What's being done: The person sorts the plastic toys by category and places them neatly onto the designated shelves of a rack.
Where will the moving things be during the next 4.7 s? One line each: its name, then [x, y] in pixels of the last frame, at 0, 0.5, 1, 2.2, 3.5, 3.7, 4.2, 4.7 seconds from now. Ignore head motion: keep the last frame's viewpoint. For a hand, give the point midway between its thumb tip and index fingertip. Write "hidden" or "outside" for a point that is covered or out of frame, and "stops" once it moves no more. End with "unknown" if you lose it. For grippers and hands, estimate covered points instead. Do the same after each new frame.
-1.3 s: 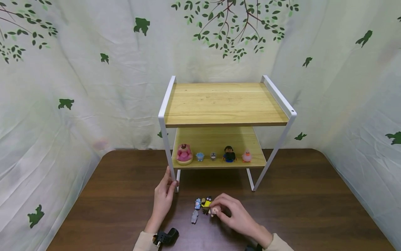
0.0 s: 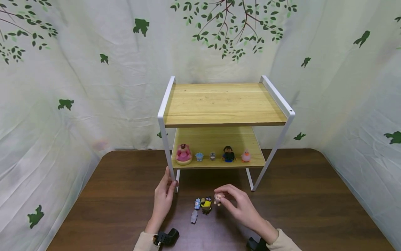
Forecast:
small pink-haired doll figurine: [219, 199] [219, 196] [219, 190] [218, 172] [218, 156] [218, 154] [217, 148] [215, 141]
right hand: [211, 195] [211, 192] [212, 188] [211, 170] [212, 156] [211, 154] [210, 149] [209, 142]

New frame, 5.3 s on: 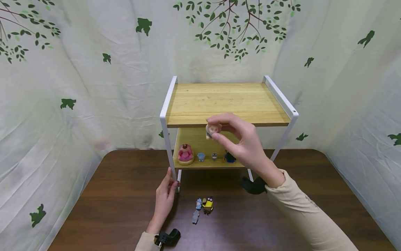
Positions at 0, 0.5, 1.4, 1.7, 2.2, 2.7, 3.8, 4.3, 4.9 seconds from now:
small pink-haired doll figurine: [212, 130] [205, 123] [193, 113] [189, 111] [182, 109] stops
right hand: [205, 129] [197, 123] [184, 112] [180, 110] [173, 108] [171, 107] [176, 105] [184, 107] [194, 114]

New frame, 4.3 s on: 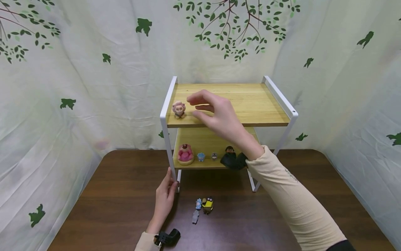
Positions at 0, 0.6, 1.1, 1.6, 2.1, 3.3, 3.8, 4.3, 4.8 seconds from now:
right hand: [184, 108] [194, 114] [200, 123] [204, 138] [206, 152] [206, 178] [204, 186] [204, 193] [203, 199]

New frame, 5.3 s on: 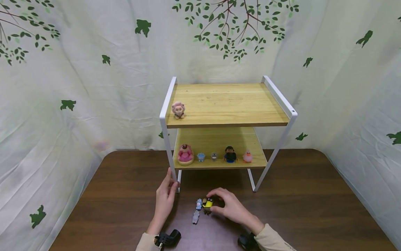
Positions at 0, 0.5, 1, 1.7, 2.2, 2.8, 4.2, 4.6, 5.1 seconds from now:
yellow minion figurine: [208, 205] [208, 205] [208, 204] [207, 209] [206, 211] [210, 210] [214, 199] [214, 196] [216, 192]
right hand: [202, 202] [201, 203] [201, 204] [202, 205] [201, 207] [203, 205] [206, 193] [208, 191] [209, 187]

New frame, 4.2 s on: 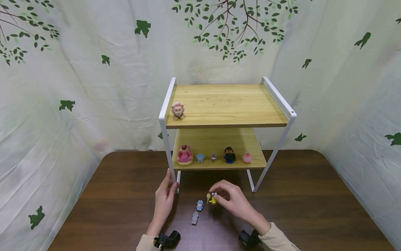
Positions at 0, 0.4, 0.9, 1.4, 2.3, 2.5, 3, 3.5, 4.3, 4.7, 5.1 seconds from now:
yellow minion figurine: [213, 199] [214, 197] [216, 193] [217, 189] [221, 177] [221, 173] [222, 166] [223, 158] [223, 146] [222, 141] [221, 132]
right hand: [206, 193] [207, 192] [208, 188] [209, 184] [214, 171] [214, 168] [214, 161] [215, 153] [215, 142] [215, 136] [214, 127]

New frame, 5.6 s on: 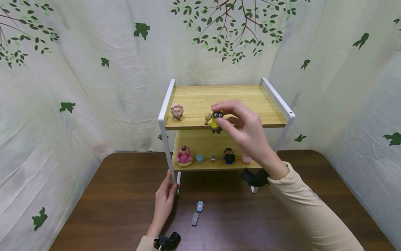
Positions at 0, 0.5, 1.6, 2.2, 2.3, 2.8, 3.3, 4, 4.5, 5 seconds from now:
yellow minion figurine: [216, 122] [211, 115] [203, 108] stops
right hand: [210, 116] [204, 110] [194, 105] [193, 106] [193, 106] [194, 106] [202, 106] [213, 116] [213, 127] [215, 139]

